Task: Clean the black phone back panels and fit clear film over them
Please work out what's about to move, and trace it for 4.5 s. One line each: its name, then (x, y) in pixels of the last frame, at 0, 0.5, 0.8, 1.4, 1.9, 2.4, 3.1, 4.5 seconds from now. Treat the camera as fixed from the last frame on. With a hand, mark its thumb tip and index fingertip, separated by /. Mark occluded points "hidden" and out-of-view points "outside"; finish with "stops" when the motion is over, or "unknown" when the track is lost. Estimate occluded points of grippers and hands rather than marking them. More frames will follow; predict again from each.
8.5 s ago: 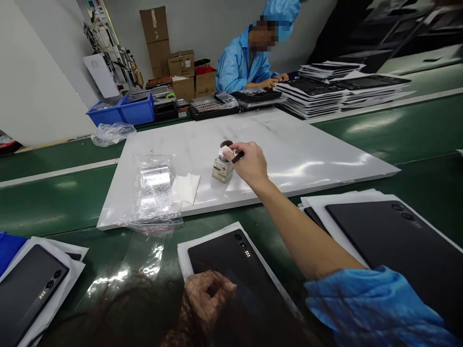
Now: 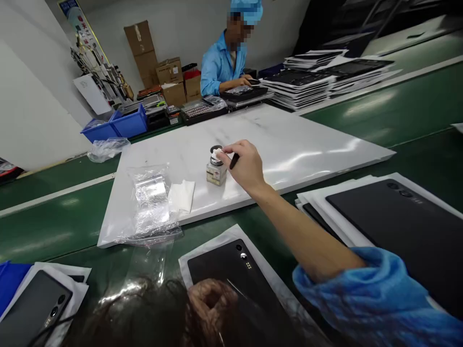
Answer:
black tweezers: (234, 161) (278, 257) (286, 274) (286, 277) (276, 246) (274, 247) (275, 246) (279, 252)
right hand: (218, 154)/(218, 157) (263, 239)/(251, 253) (257, 280)/(266, 282) (253, 288)/(264, 289) (245, 244)/(259, 249) (241, 244)/(256, 250) (247, 241)/(262, 248) (246, 250)/(266, 259)

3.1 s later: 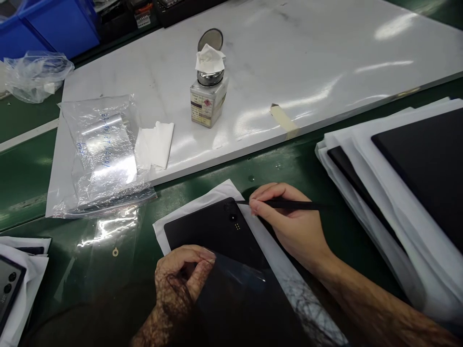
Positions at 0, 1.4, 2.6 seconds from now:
black tweezers: (279, 204) (284, 212) (266, 241)
right hand: (241, 199)/(258, 205) (238, 213)/(261, 217) (253, 218)/(227, 218)

